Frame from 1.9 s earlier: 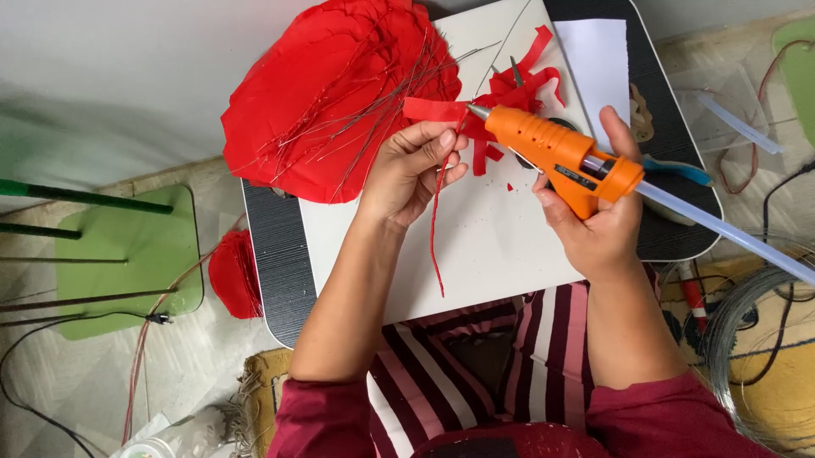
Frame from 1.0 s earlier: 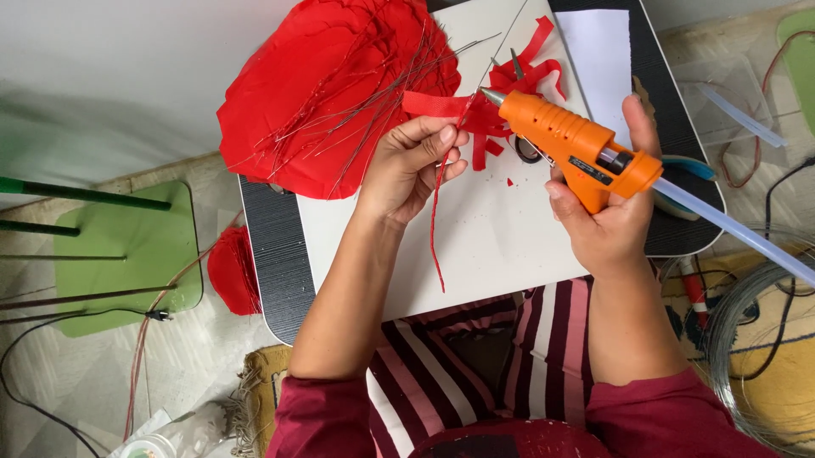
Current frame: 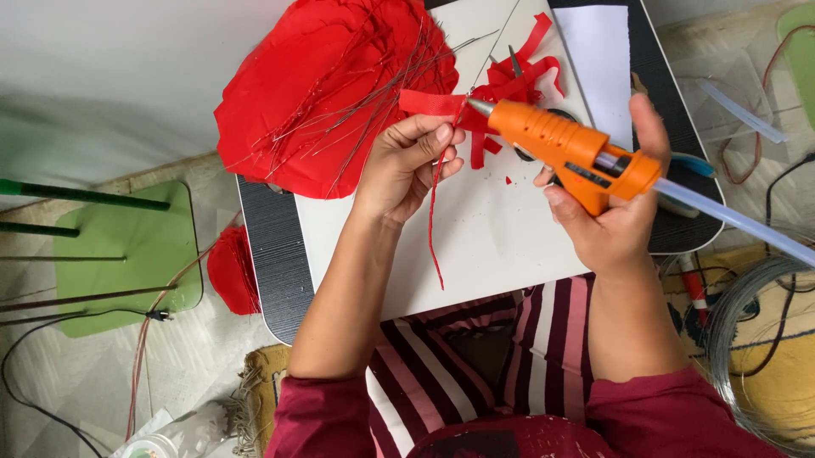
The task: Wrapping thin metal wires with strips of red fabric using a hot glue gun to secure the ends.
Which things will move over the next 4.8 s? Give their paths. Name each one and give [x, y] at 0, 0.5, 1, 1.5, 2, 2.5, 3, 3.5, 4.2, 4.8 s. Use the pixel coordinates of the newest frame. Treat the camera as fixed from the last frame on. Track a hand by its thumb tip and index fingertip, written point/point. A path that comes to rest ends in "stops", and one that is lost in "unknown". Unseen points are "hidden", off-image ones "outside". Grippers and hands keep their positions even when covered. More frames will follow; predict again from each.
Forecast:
orange hot glue gun: [572, 148] [576, 140] [603, 125] [675, 23] [632, 48] stops
thin wire wrapped with red fabric strip: [442, 158] [443, 157] [446, 156] [439, 147] [445, 137] [438, 133] [446, 139] [442, 141] [483, 147] [479, 140]
left hand: [447, 135]/[454, 123] [447, 137]/[454, 125] [449, 138]/[457, 126] [439, 130]/[443, 121] [443, 136]/[446, 108] [440, 126]/[445, 104] [452, 135]/[448, 124] [448, 128]/[453, 132] [488, 159]/[483, 140] [465, 145]/[493, 148]
right hand: [554, 189]/[632, 106] [557, 179]/[634, 97] [578, 165]/[646, 85] [662, 48]/[665, 87] [625, 51]/[665, 99] [465, 115]/[472, 109] [478, 99]/[482, 109] [471, 90]/[473, 94] [493, 93]/[490, 90] [500, 94]/[499, 95]

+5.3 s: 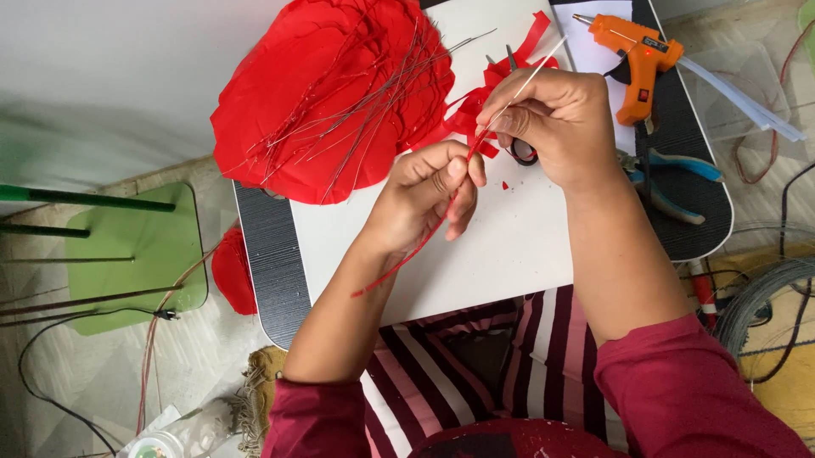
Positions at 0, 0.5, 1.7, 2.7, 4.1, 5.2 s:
thin wire wrapped with red fabric strip: [467, 160] [479, 171] [465, 166] [460, 147] [471, 165] [457, 155]
left hand: [464, 161]/[478, 186] [476, 184]/[478, 202] [464, 174]/[464, 187] [452, 146]/[471, 130] [465, 160]/[486, 171] [458, 150]/[474, 160]
right hand: [483, 113]/[482, 115] [484, 131]/[491, 129] [470, 138]/[471, 134] [473, 108]/[490, 116] [492, 120]/[472, 137] [470, 130]/[471, 125]

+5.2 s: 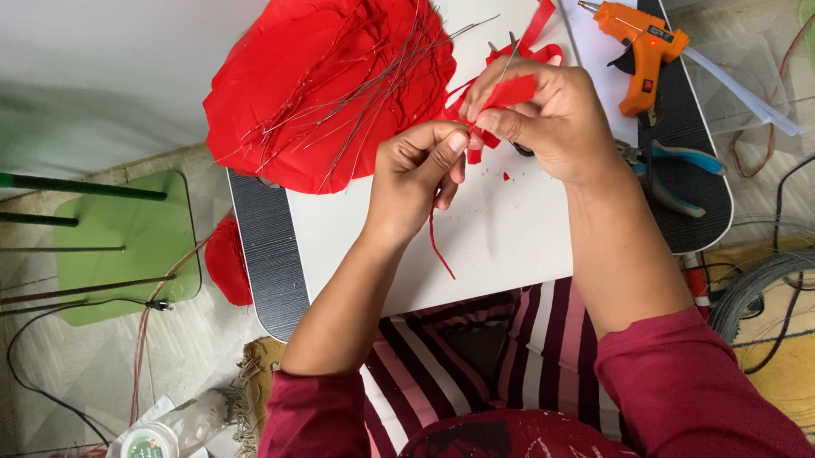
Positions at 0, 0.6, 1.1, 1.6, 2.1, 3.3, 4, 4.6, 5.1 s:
orange hot glue gun: [644, 36] [644, 36] [644, 36] [644, 36] [644, 36] [644, 36] [644, 36] [653, 41] [727, 21]
thin wire wrapped with red fabric strip: [461, 141] [455, 126] [463, 130] [469, 140] [469, 133] [464, 154] [456, 149] [440, 137] [433, 135]
left hand: [462, 136]/[478, 147] [451, 124]/[466, 129] [460, 130]/[471, 139] [463, 143]/[474, 158] [481, 159]/[470, 127] [468, 143]/[470, 122] [456, 137]/[468, 119] [433, 113]/[445, 106] [434, 111]/[445, 109]
right hand: [475, 115]/[476, 110] [502, 113]/[482, 74] [481, 89]/[494, 98] [487, 88]/[501, 96] [472, 123]/[479, 118] [482, 105]/[469, 111] [536, 76]/[503, 54] [626, 72]/[683, 97] [652, 119]/[664, 46]

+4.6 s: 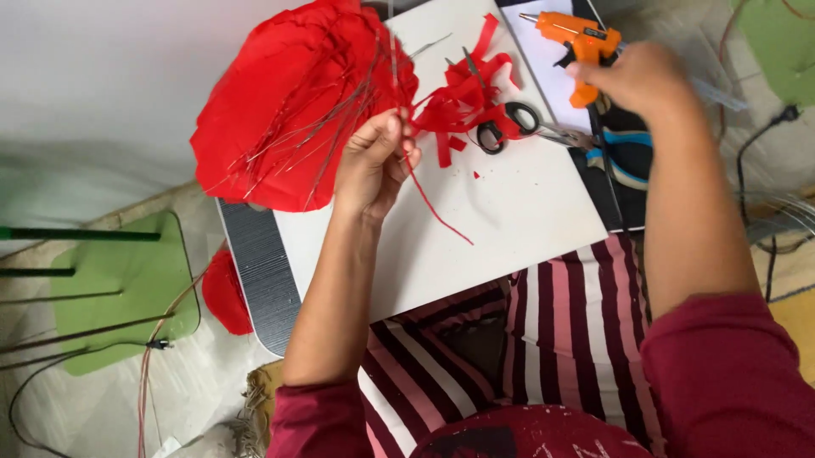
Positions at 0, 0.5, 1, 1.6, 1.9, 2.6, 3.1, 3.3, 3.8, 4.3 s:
orange hot glue gun: [583, 41] [617, 15] [508, 121] [519, 116] [522, 114] [528, 117] stops
left hand: [397, 122]/[408, 115] [396, 119]/[407, 117] [400, 124]/[411, 122] [404, 125]/[412, 124] stops
right hand: [568, 70]/[619, 86] [581, 103]/[580, 42] [494, 165]/[500, 161] [502, 163]/[510, 136] [503, 163]/[515, 141] [507, 167]/[526, 137] [506, 165]/[513, 139] [507, 162]/[514, 148] [508, 164]/[522, 136] [509, 168]/[525, 145]

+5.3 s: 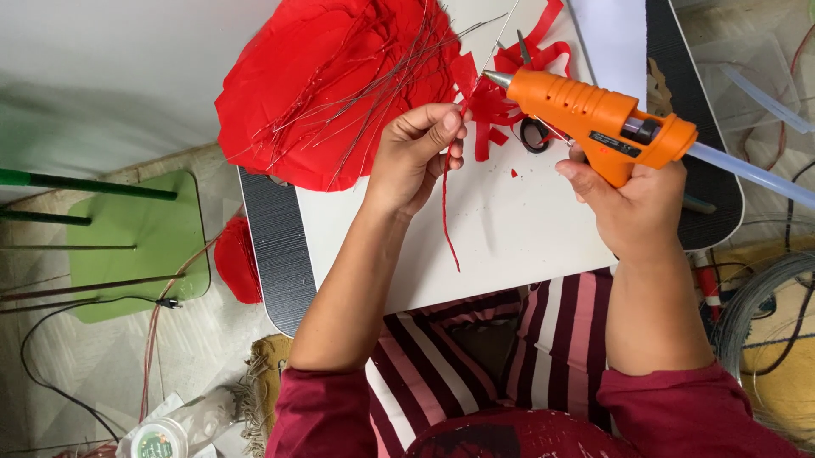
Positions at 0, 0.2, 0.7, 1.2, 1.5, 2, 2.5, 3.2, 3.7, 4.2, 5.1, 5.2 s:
orange hot glue gun: [599, 120] [599, 120] [602, 108] [586, 58] [570, 64] [601, 147] [581, 147] [586, 148] [581, 152] [606, 139] [658, 31] [656, 31]
thin wire wrapped with red fabric strip: [451, 142] [451, 142] [440, 133] [501, 192] [502, 193] [448, 142] [452, 143] [452, 144] [452, 141] [458, 140] stops
left hand: [457, 120]/[465, 119] [458, 119]/[466, 120] [440, 109]/[447, 106] [497, 191]/[503, 201] [503, 193]/[513, 200] [452, 116]/[461, 115] [462, 121]/[468, 121] [462, 121]/[468, 121] [459, 124]/[465, 121] [465, 127]/[471, 127] [459, 123]/[465, 120] [463, 127]/[467, 124]
right hand: [566, 166]/[586, 141] [567, 164]/[587, 139] [570, 149]/[578, 127] [585, 106]/[600, 66] [543, 108]/[583, 72] [565, 174]/[567, 152] [556, 177]/[550, 168] [557, 183]/[552, 180] [564, 189]/[559, 175] [580, 184]/[571, 165] [643, 44]/[662, 87] [637, 42]/[669, 81]

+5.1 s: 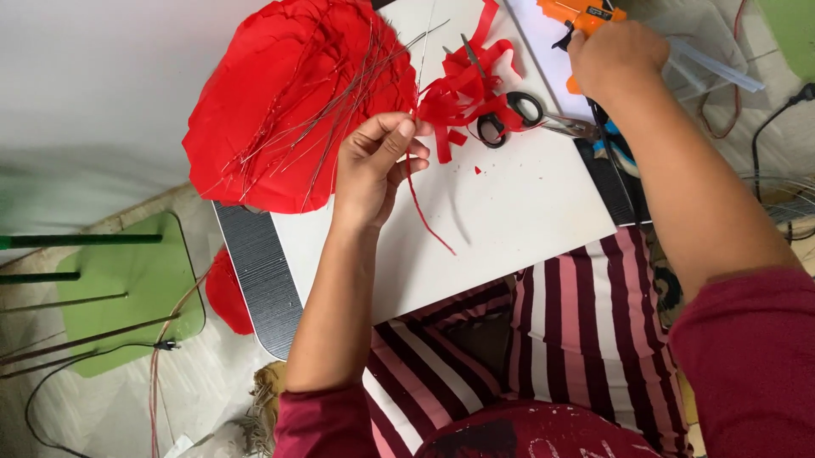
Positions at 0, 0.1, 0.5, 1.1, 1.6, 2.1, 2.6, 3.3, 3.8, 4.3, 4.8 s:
thin wire wrapped with red fabric strip: [409, 139] [412, 139] [414, 140] [415, 139] [413, 142] [427, 145] [426, 140] [465, 148] [444, 137] [442, 129] [458, 140]
left hand: [408, 127]/[415, 124] [413, 131]/[417, 127] [418, 133]/[422, 127] [416, 131]/[418, 130] [408, 134]/[418, 131] [420, 136]/[437, 139] [425, 140]/[437, 136] [461, 143]/[481, 161] [441, 134]/[470, 135] [440, 119]/[443, 124] [454, 129]/[462, 134]
right hand: [582, 28]/[608, 66] [575, 27]/[613, 59] [544, 37]/[539, 41] [442, 104]/[450, 107] [452, 96]/[461, 99] [452, 93]/[463, 93] [453, 91]/[461, 95] [473, 94]/[482, 94] [473, 94]/[482, 92] [467, 87]/[475, 87] [461, 94]/[469, 92]

